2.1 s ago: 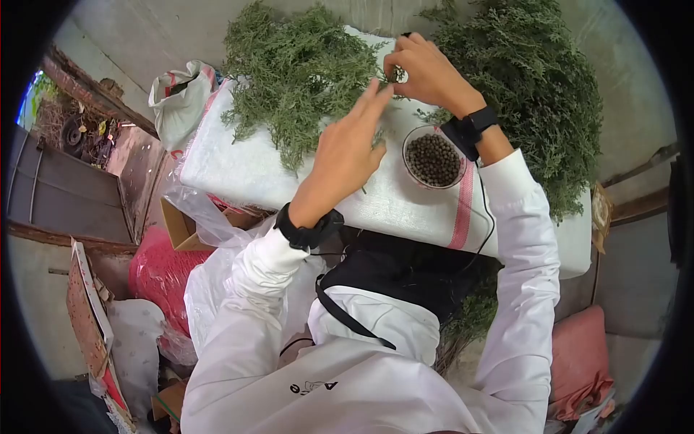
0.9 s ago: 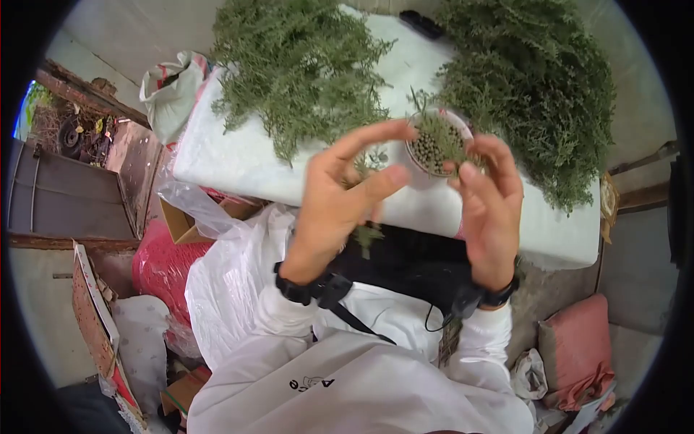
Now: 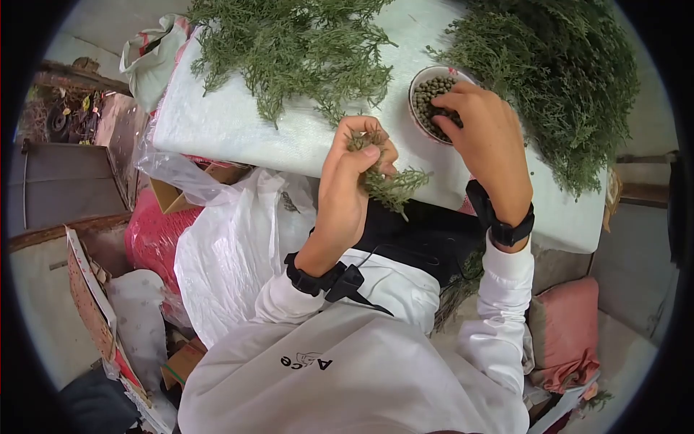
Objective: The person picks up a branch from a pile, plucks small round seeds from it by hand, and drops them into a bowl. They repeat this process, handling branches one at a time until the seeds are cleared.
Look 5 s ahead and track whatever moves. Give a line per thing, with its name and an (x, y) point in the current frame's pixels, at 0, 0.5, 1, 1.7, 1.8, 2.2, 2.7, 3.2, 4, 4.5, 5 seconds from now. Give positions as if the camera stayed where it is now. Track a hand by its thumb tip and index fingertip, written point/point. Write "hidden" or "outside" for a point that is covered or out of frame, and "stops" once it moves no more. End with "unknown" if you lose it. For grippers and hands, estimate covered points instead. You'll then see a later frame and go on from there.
bunch of green cypress sprigs: (382, 174) (395, 185) (389, 197) (403, 191) (399, 188) (405, 190) (411, 197) (415, 204) (416, 208) (405, 198) (382, 188)
left hand: (370, 144)/(377, 134) (411, 159)/(405, 149) (396, 167)/(397, 155) (419, 168)/(416, 159) (417, 166)/(413, 159) (429, 177)/(426, 171) (442, 192)/(439, 187) (450, 199)/(446, 191) (443, 208)/(442, 201) (431, 200)/(431, 194) (410, 184)/(411, 178)
right hand: (448, 118)/(447, 103) (451, 113)/(453, 105) (487, 143)/(490, 139) (482, 182)/(479, 168) (473, 182)/(472, 168) (461, 193)/(461, 170) (460, 199)/(467, 181) (456, 213)/(468, 197) (451, 216)/(463, 201) (441, 207)/(449, 195) (421, 198)/(427, 180)

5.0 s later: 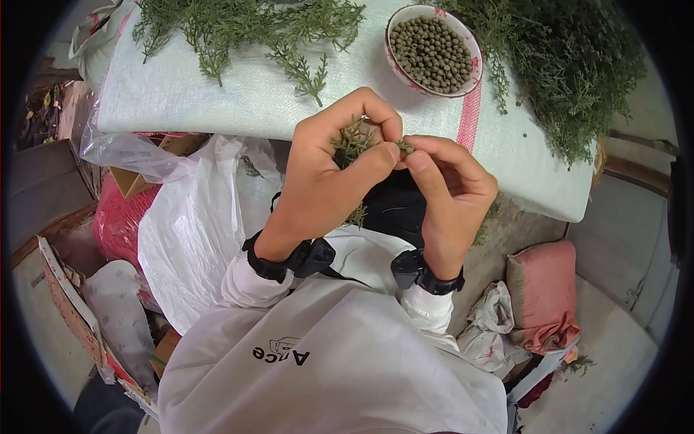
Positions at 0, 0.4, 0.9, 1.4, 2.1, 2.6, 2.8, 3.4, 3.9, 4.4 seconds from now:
bunch of green cypress sprigs: (354, 150) (330, 147) (309, 139) (251, 148) (229, 116) (264, 165) (293, 165) (327, 152) (321, 154) (322, 152)
small green cypress sprig: (300, 72) (300, 72) (300, 72) (300, 72) (306, 102) (288, 162) (316, 163) hidden hidden hidden
left hand: (391, 144)/(392, 136) (371, 139)/(367, 135) (345, 123)/(341, 119) (285, 132)/(279, 130) (251, 89)/(243, 37) (214, 114)/(254, 89) (279, 117)/(296, 105) (327, 101)/(325, 98) (332, 102)/(333, 106) (331, 108)/(340, 103)
right hand: (405, 161)/(412, 139) (389, 151)/(390, 130) (363, 136)/(363, 118) (307, 136)/(305, 111) (329, 122)/(299, 71) (338, 186)/(324, 156) (368, 189)/(361, 166) (483, 84)/(486, 55) (435, 53)/(435, 38) (459, 76)/(448, 72)

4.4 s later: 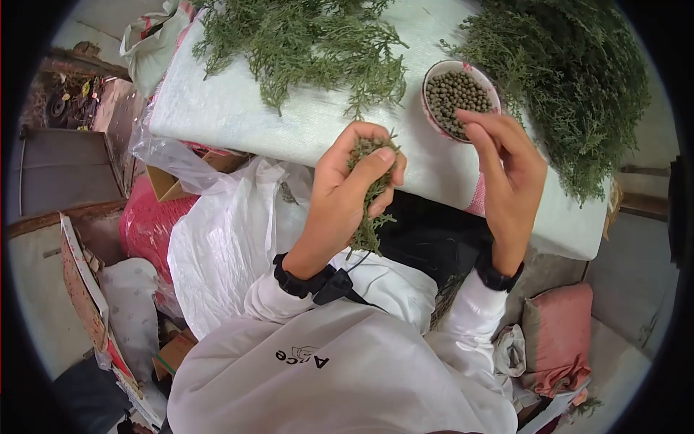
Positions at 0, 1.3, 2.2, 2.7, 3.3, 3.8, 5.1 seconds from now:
bunch of green cypress sprigs: (369, 182) (391, 183) (403, 189) (400, 187) (395, 184) (320, 159) (313, 140)
short green cypress sprig: (361, 98) (361, 98) (361, 98) (361, 98) (361, 98) (361, 98) (417, 128)
left hand: (379, 149)/(385, 144) (425, 177)/(423, 169) (436, 183)/(432, 178) (432, 177)/(425, 176) (430, 175)/(425, 168) (342, 140)/(334, 130) (343, 133)/(341, 120)
right hand: (478, 127)/(470, 123) (446, 187)/(442, 168) (462, 189)/(447, 175) (453, 186)/(446, 170) (447, 177)/(440, 163) (373, 140)/(388, 125) (433, 130)/(438, 105)

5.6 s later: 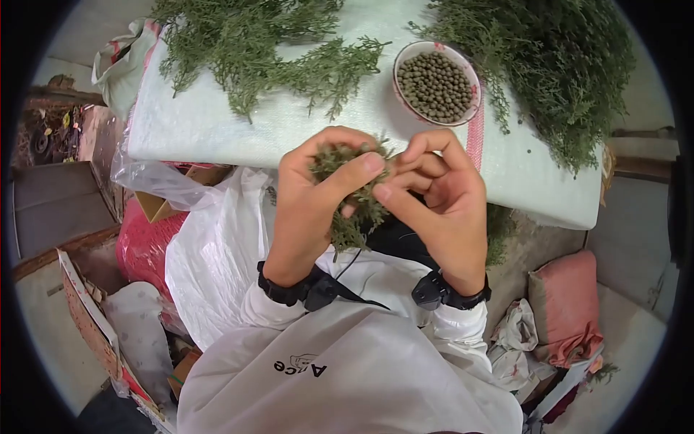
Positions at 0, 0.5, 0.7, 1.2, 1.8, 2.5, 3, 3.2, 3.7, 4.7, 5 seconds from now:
bunch of green cypress sprigs: (349, 187) (346, 186) (343, 186) (367, 184) (397, 188) (397, 195) (388, 188) (388, 186) (384, 188) stops
left hand: (378, 159)/(373, 149) (346, 141)/(343, 139) (354, 151)/(352, 147) (388, 160)/(388, 156) (427, 182)/(425, 175) (434, 194)/(428, 185) (426, 184)/(420, 178) (423, 182)/(420, 178) (418, 186)/(417, 181) (413, 184)/(410, 181) (414, 177)/(412, 172)
right hand: (384, 192)/(401, 150) (435, 77)/(435, 64) (425, 78)/(424, 64) (464, 125)/(457, 116) (461, 188)/(455, 169) (448, 203)/(449, 179) (437, 193)/(438, 173) (434, 196)/(436, 173) (431, 198)/(432, 177) (427, 195)/(428, 175) (427, 188)/(427, 172)

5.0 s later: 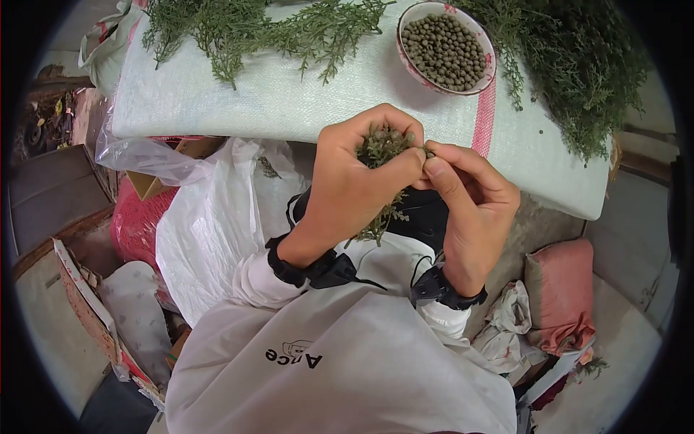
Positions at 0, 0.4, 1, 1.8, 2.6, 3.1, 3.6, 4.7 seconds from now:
bunch of green cypress sprigs: (382, 161) (307, 148) (309, 118) (286, 101) (325, 147) (318, 128) (342, 145) (367, 154)
green cypress sprig with thick stem: (338, 27) (338, 27) outside outside (411, 106) (405, 133) (398, 150) (390, 170)
left hand: (420, 150)/(417, 144) (343, 125)/(338, 113) (338, 101)/(329, 52) (291, 29)/(283, 5) (388, 91)/(366, 56) (366, 81)/(350, 57) (373, 91)/(362, 68) (369, 100)/(380, 92)
right hand: (434, 164)/(434, 144) (418, 61)/(416, 24) outside outside (415, 97)/(393, 115) (413, 128)/(411, 145) (404, 146)/(397, 167) (389, 151)/(373, 157)

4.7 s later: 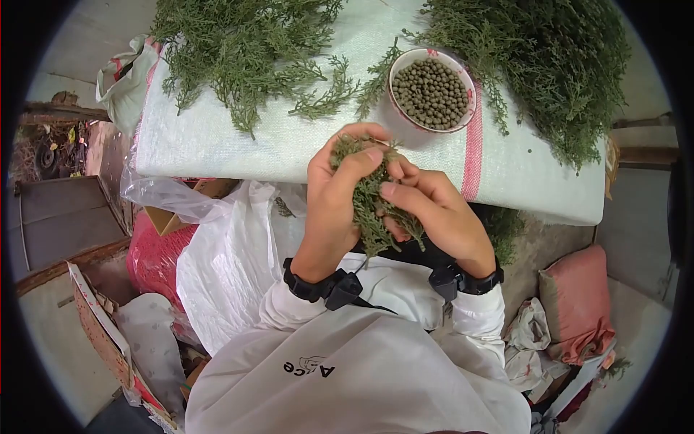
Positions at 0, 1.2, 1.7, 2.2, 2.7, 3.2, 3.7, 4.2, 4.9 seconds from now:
bunch of green cypress sprigs: (369, 193) (345, 198) (354, 210) (381, 210) (375, 208) (375, 211) (377, 211) (346, 206) (319, 201)
left hand: (367, 149)/(376, 140) (342, 154)/(344, 147) (345, 161)/(347, 156) (395, 171)/(394, 167) (397, 179)/(395, 174) (404, 191)/(400, 188) (404, 196)/(404, 193) (335, 161)/(340, 158) (301, 151)/(309, 149)
right hand: (386, 189)/(374, 195) (427, 94)/(422, 83) (433, 80)/(430, 69) (420, 187)/(421, 166) (417, 187)/(417, 165) (423, 194)/(425, 170) (422, 198)/(427, 177) (447, 164)/(447, 148) (422, 93)/(418, 81)

